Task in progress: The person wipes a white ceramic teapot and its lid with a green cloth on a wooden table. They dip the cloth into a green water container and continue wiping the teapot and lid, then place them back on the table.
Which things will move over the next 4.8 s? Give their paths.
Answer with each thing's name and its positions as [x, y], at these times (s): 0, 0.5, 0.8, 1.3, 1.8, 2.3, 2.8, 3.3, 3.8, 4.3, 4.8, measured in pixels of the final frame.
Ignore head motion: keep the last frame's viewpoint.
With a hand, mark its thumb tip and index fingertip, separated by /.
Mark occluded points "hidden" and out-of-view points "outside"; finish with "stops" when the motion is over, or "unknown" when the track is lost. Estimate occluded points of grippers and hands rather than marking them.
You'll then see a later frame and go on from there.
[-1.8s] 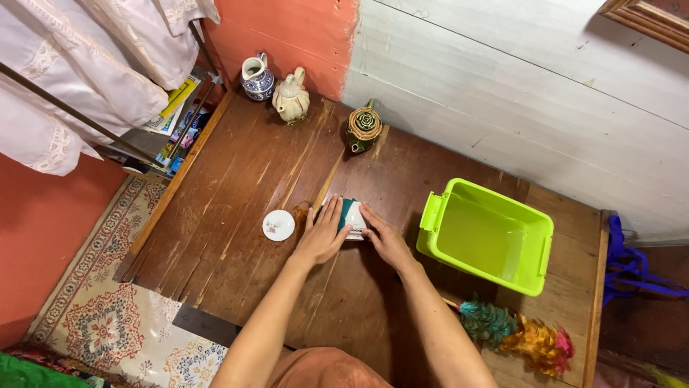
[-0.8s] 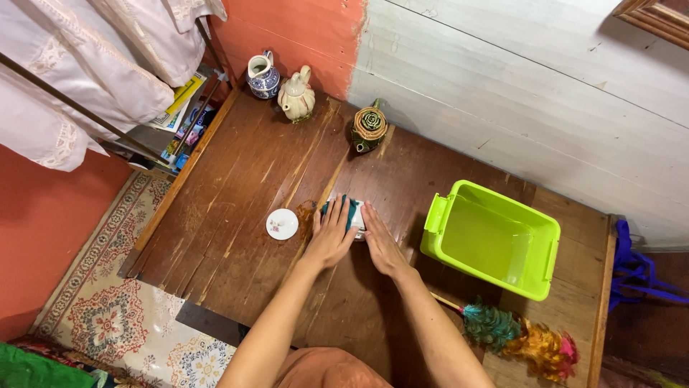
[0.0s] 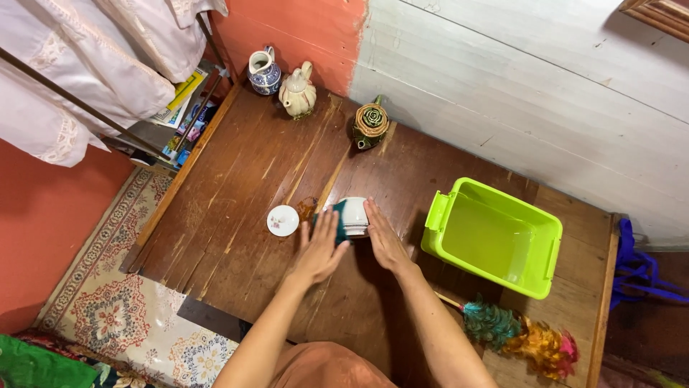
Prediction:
dark green cloth: [338, 220] [336, 206] [327, 223] [345, 208] [350, 206] [356, 221] [347, 220] [346, 217] [349, 218] [362, 217] [362, 225]
left hand: [349, 241]/[338, 213] [355, 229]/[345, 201] [342, 245]/[327, 221] [348, 234]/[346, 208] [353, 236]/[351, 205] [355, 233]/[361, 214] [347, 229]/[353, 208] [349, 228]/[354, 207] [353, 227]/[355, 208] [342, 232]/[343, 210] [344, 230]/[350, 204]
right hand: [371, 227]/[363, 201] [370, 228]/[364, 202] [365, 229]/[360, 203] [371, 232]/[366, 205] [374, 230]/[370, 202] [372, 233]/[367, 205] [369, 232]/[363, 203] [371, 231]/[364, 203] [371, 234]/[363, 205] [383, 225]/[381, 200] [369, 246]/[363, 221]

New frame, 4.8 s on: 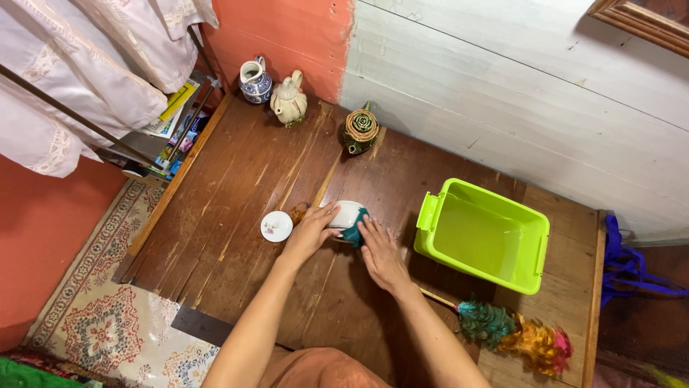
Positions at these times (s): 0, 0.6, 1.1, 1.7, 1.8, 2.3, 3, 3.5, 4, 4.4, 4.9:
dark green cloth: [355, 228] [358, 221] [359, 223] [354, 215] [352, 220] [354, 222] [360, 219] [352, 224] [358, 221] [358, 220] [349, 208]
left hand: [338, 234]/[343, 208] [339, 236]/[344, 212] [338, 235]/[342, 213] [338, 234]/[341, 211] [336, 234]/[339, 212] [336, 233]/[339, 211] [333, 231]/[338, 210] [333, 233]/[339, 212] [327, 242]/[343, 212] [328, 234]/[342, 207] [322, 217]/[328, 198]
right hand: [363, 249]/[356, 224] [357, 242]/[358, 213] [361, 235]/[358, 212] [355, 230]/[354, 203] [353, 242]/[344, 218] [360, 240]/[347, 220] [364, 238]/[354, 215] [351, 247]/[350, 213] [359, 237]/[358, 206] [358, 245]/[353, 212] [352, 225]/[348, 198]

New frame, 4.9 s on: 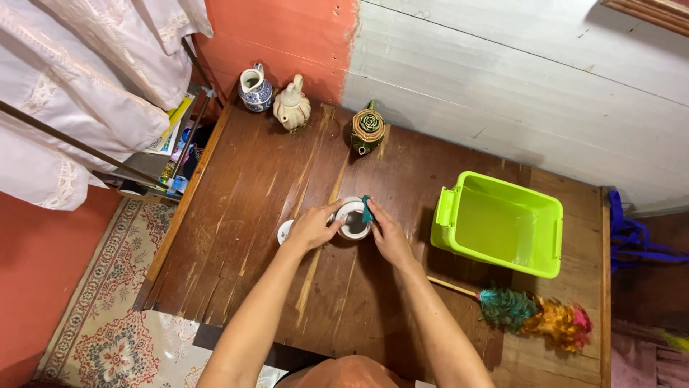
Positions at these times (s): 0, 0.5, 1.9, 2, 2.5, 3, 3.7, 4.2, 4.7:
white floral teapot lid: [286, 232] [286, 232] [286, 232] [286, 232] [294, 234] [292, 233] [294, 244] stops
dark green cloth: [367, 210] [366, 204] [296, 247] [291, 244] [299, 227] [302, 227] [302, 232] [306, 235] [307, 245]
left hand: [341, 222]/[344, 201] [345, 233]/[349, 200] [267, 255]/[270, 236] [266, 257]/[269, 236] [288, 243]/[293, 232] [284, 245]/[286, 233] [288, 250]/[297, 232] [290, 256]/[295, 237] [287, 254]/[292, 240]
right hand: [371, 226]/[365, 200] [371, 219]/[365, 199] [307, 249]/[298, 245] [302, 248]/[294, 244] [305, 248]/[296, 228] [305, 259]/[298, 237] [312, 262]/[301, 243] [315, 266]/[305, 244] [311, 262]/[309, 259]

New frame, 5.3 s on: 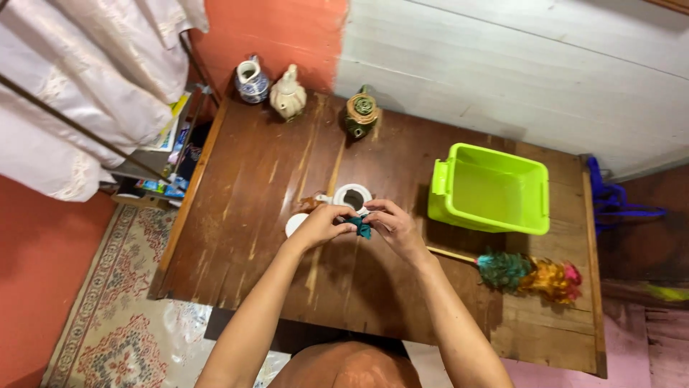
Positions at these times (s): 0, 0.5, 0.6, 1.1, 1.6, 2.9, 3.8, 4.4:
white floral teapot lid: [296, 225] [296, 225] [296, 225] [296, 225] [296, 225] [301, 232] [346, 206] [353, 202]
dark green cloth: [360, 225] [438, 189] [448, 181] [444, 174] stops
left hand: [356, 230]/[362, 219] [423, 190]/[427, 183] [431, 181]/[435, 176] [433, 182]/[435, 177] [374, 198]/[372, 180] [294, 248]/[291, 221] [338, 224]/[337, 194] [346, 222]/[343, 193]
right hand: [369, 221]/[365, 222] [450, 194]/[447, 186] [462, 187]/[458, 177] [460, 186]/[451, 178] [405, 195]/[398, 187] [311, 249]/[306, 226] [352, 225]/[351, 203] [363, 219]/[360, 194]

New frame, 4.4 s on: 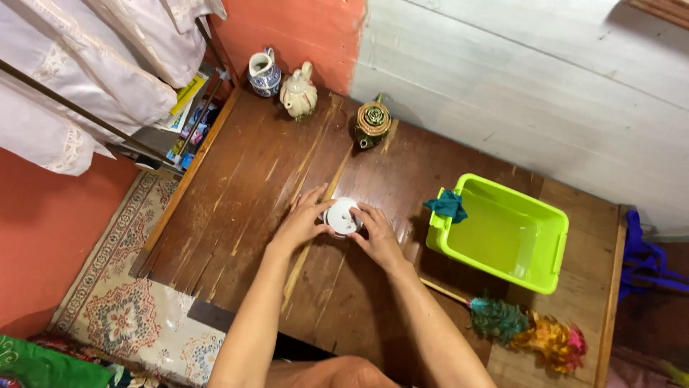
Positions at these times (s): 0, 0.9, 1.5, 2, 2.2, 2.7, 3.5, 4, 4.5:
white ceramic teapot: [340, 222] [342, 222] [338, 222] [339, 219] [337, 217] [330, 202] [325, 147] [330, 126] [335, 110]
white floral teapot lid: [343, 216] [344, 216] [340, 216] [340, 213] [338, 212] [330, 198] [326, 145] [331, 124] [336, 107]
left hand: [333, 235]/[336, 204] [325, 239]/[331, 199] [321, 235]/[328, 209] [324, 233]/[326, 203] [326, 234]/[319, 202] [321, 219]/[312, 192] [314, 165]/[317, 135] [319, 144]/[324, 114] [322, 127]/[328, 98]
right hand: [350, 236]/[350, 210] [366, 229]/[367, 220] [358, 235]/[355, 209] [345, 239]/[360, 209] [348, 234]/[359, 205] [342, 220]/[347, 192] [339, 170]/[337, 139] [345, 150]/[342, 118] [346, 134]/[346, 103]

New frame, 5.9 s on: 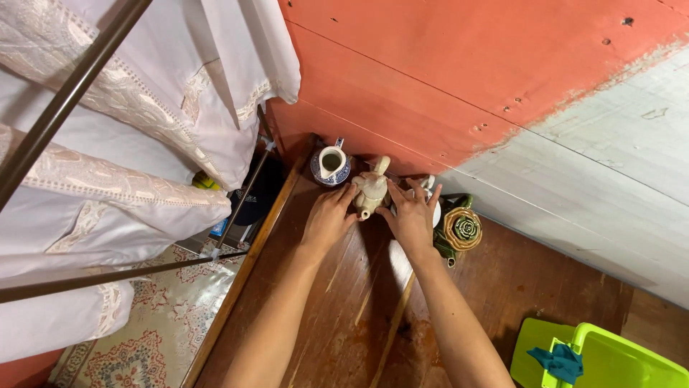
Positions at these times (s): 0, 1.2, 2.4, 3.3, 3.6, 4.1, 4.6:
cream ribbed teapot: [369, 194] [415, 313] [448, 341] stops
small cream teapot lid: [372, 186] [420, 310] [444, 332] [389, 329] [361, 328] [361, 334] hidden
left hand: [355, 218]/[356, 185] [403, 340]/[400, 308] [432, 338]/[434, 314] [383, 340]/[381, 319] [358, 341]/[354, 322] [358, 344]/[353, 318] [396, 360]/[389, 329]
right hand: [378, 212]/[391, 182] [424, 330]/[431, 301] [450, 352]/[456, 329] [395, 341]/[399, 322] [369, 342]/[370, 322] [371, 339]/[372, 317] [417, 369]/[424, 339]

